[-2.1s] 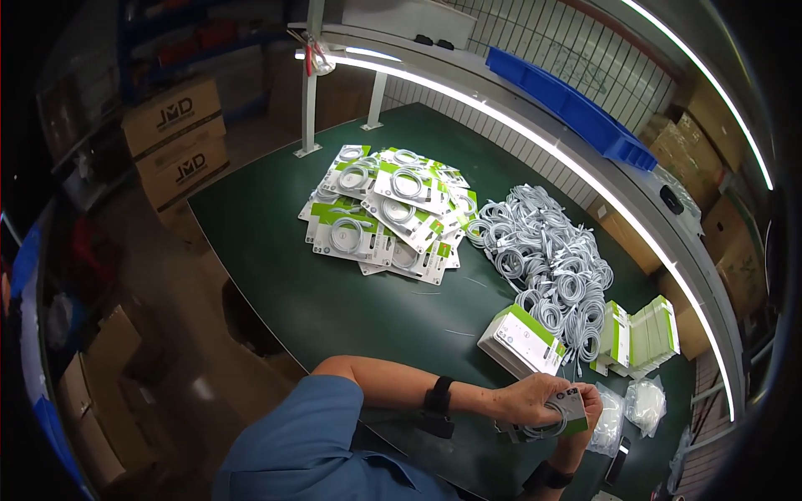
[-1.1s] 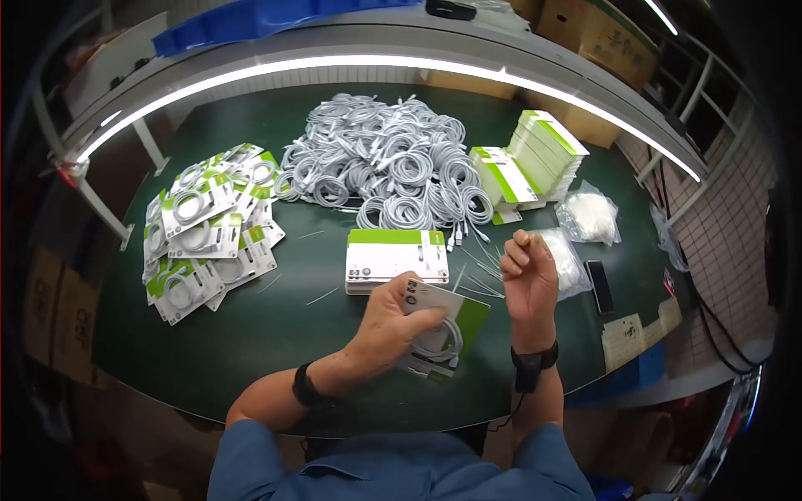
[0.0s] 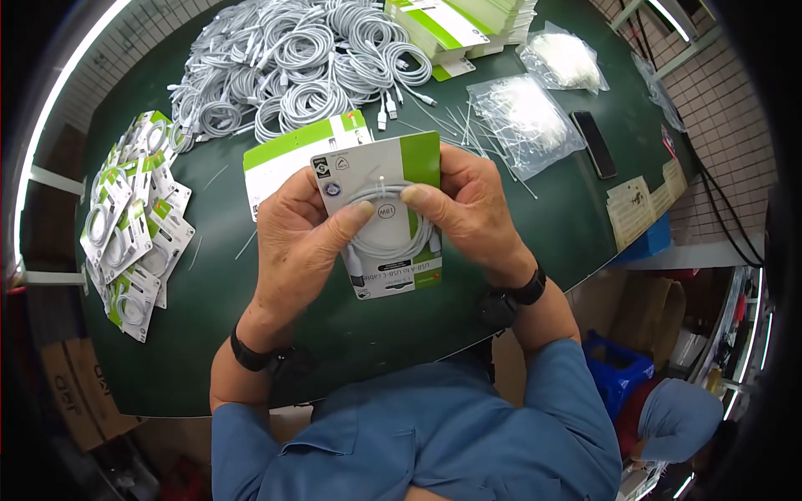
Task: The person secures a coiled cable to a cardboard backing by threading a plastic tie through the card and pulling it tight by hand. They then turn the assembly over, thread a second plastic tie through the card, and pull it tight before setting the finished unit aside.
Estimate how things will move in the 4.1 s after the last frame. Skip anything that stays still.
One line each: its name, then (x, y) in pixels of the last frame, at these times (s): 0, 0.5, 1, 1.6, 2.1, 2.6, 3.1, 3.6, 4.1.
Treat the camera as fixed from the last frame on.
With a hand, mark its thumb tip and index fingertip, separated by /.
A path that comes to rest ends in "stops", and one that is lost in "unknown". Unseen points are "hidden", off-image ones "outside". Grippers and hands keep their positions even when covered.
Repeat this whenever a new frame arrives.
green and white card with coiled cable attached: (382, 217) (390, 175) (403, 130) (549, 187) (580, 200) (580, 206) (594, 256) (535, 238) (533, 237)
left hand: (366, 205)/(363, 172) (356, 190)/(325, 159) (414, 197)/(402, 171) (524, 199)/(512, 196) (561, 209)/(551, 181) (556, 209)/(552, 194) (563, 193)/(575, 155) (527, 211)/(527, 194) (531, 209)/(524, 189)
right hand: (402, 193)/(386, 161) (411, 164)/(396, 138) (440, 160)/(425, 155) (533, 250)/(575, 220) (564, 247)/(599, 223) (559, 246)/(594, 226) (597, 262)/(597, 253) (552, 269)/(558, 241) (565, 249)/(562, 237)

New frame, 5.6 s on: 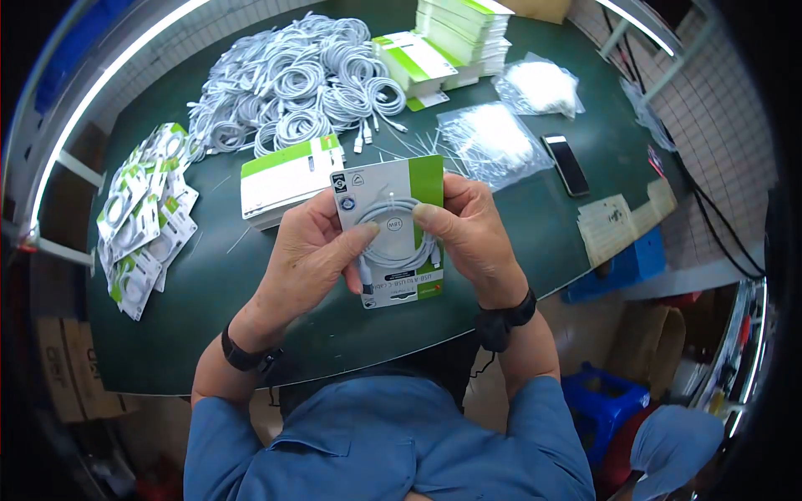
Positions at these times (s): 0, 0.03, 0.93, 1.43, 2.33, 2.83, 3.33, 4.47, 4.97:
green and white card with coiled cable attached: (392, 232) (387, 231) (319, 205) (310, 211) (332, 234) (232, 222) (112, 173) hidden hidden
left hand: (374, 230)/(382, 207) (370, 227)/(376, 205) (316, 251)/(306, 223) (326, 254)/(322, 239) (321, 245)/(323, 225) (218, 237)/(226, 226) (127, 189)/(130, 186) (202, 124)/(205, 108) unknown
right hand: (414, 214)/(399, 191) (408, 210)/(392, 188) (337, 181)/(333, 170) (324, 196)/(313, 192) (347, 207)/(338, 195) (340, 202)/(332, 197) (331, 220)/(327, 218) (316, 193)/(316, 188) (328, 159)/(328, 162)

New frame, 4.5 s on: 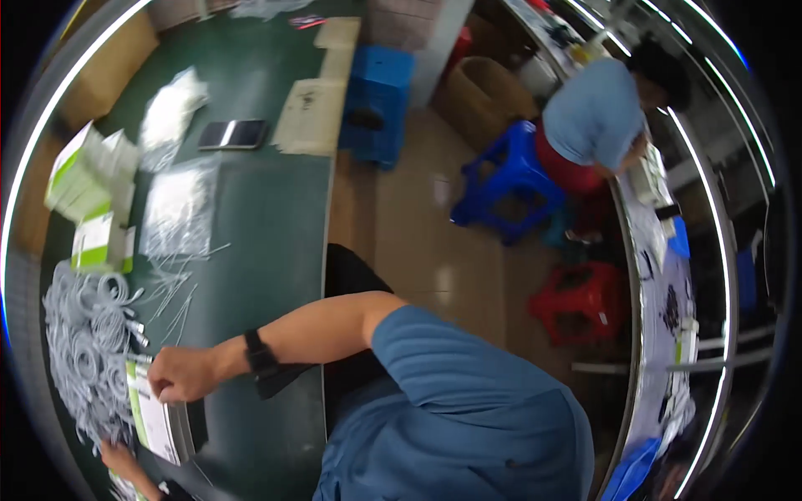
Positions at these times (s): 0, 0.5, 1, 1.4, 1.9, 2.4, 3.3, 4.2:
coiled white USB cable: hidden hidden hidden (146, 389) (186, 371) (217, 414) (157, 425) (135, 418)
right hand: (170, 395)/(168, 392) (148, 369)/(150, 370) (177, 422)/(175, 419) (185, 401)/(184, 397) (195, 364)/(201, 381) (227, 409)/(249, 420) (162, 414)/(169, 424) (145, 407)/(155, 423)

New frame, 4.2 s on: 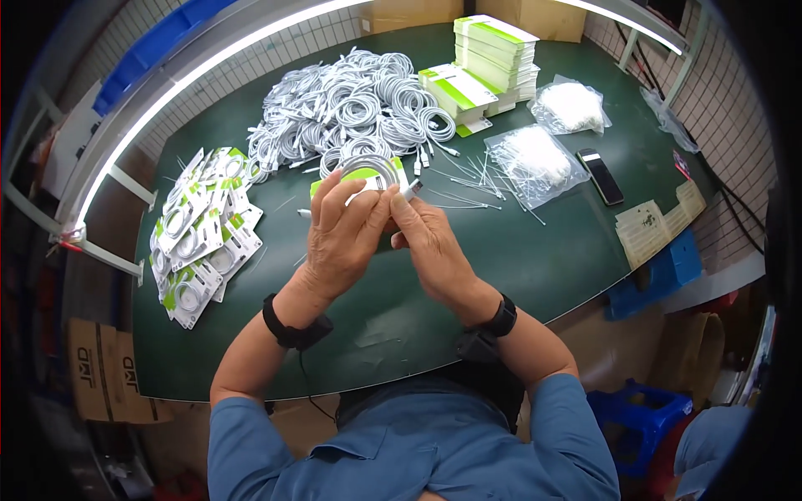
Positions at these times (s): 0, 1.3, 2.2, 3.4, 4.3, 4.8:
coiled white USB cable: (368, 182) (353, 232) (348, 266) (369, 284) (359, 238) (346, 207)
left hand: (379, 219)/(393, 191) (314, 218)/(337, 202) (347, 254)/(336, 226) (365, 276)/(376, 258) (326, 257)/(280, 215) (350, 228)/(342, 187)
right hand: (397, 193)/(370, 204) (378, 211)/(359, 212) (365, 254)/(365, 273) (372, 275)/(387, 292) (370, 236)/(374, 255) (358, 215)/(356, 219)

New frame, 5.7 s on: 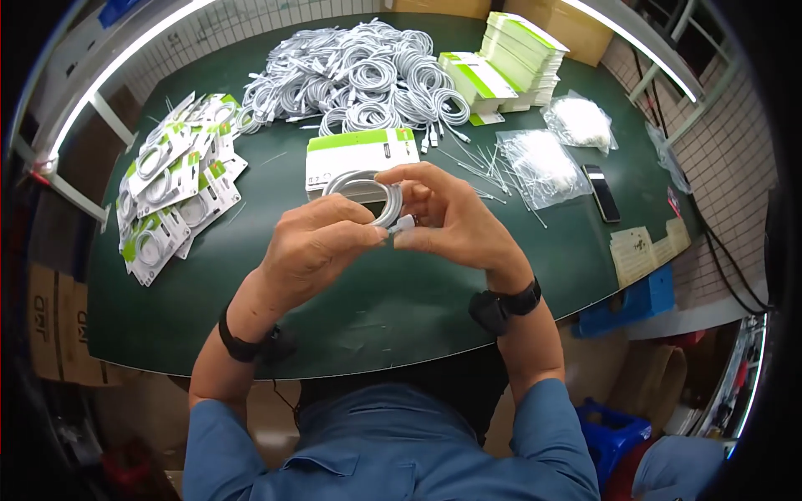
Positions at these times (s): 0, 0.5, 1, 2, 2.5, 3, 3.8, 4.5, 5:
coiled white USB cable: (363, 203) (384, 243) (419, 245) (471, 175) (485, 172) (422, 233) (507, 169) (454, 190) (454, 192)
green and white backing card: (362, 155) (362, 155) (362, 155) (366, 157) (380, 160) (405, 275) (367, 157) (358, 152) (361, 153)
left hand: (374, 240)/(379, 233) (379, 289)/(400, 281) (398, 289)/(423, 280) (353, 197)/(363, 127) (347, 202)/(365, 148) (374, 271)/(372, 271) (350, 188)/(351, 171) (335, 188)/(334, 119) (341, 197)/(346, 128)
right hand: (400, 239)/(387, 182) (412, 285)/(404, 261) (438, 284)/(434, 258) (467, 199)/(467, 189) (479, 199)/(482, 187) (429, 266)/(423, 255) (491, 202)/(501, 188) (448, 217)/(451, 203) (449, 220)/(451, 206)

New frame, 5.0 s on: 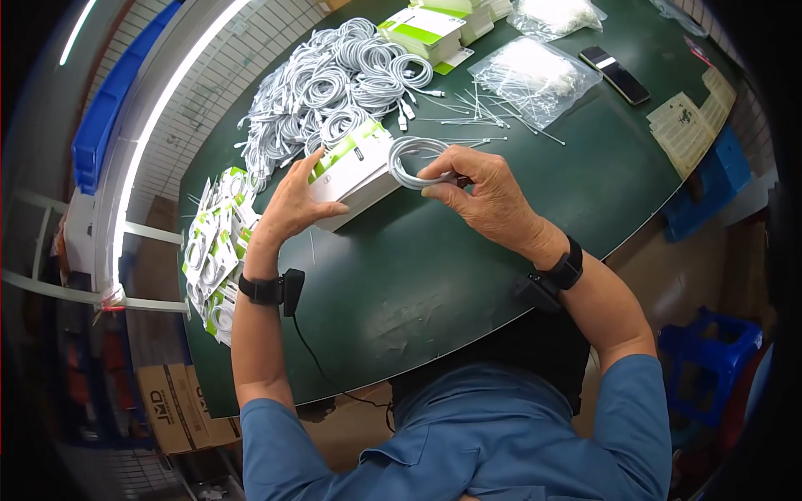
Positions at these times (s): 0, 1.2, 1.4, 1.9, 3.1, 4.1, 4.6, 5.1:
coiled white USB cable: (420, 163) (424, 157) (426, 158) (425, 159) (403, 174) (413, 174) (409, 181) (396, 211)
green and white backing card: (347, 163) (343, 165) (344, 163) (339, 162) (431, 316) (409, 270) (406, 254) (383, 276)
left hand: (345, 212)/(321, 150) (344, 204)/(320, 154) (343, 202)/(317, 153) (334, 200)/(311, 153) (409, 293)/(395, 264) (391, 263)/(400, 251) (394, 238)/(395, 228) (380, 253)/(422, 264)
right hand: (429, 193)/(424, 179) (432, 186)/(431, 174) (433, 187)/(432, 175) (433, 187)/(432, 175) (414, 200)/(410, 188) (432, 198)/(424, 184) (419, 209)/(414, 196) (419, 235)/(410, 228)

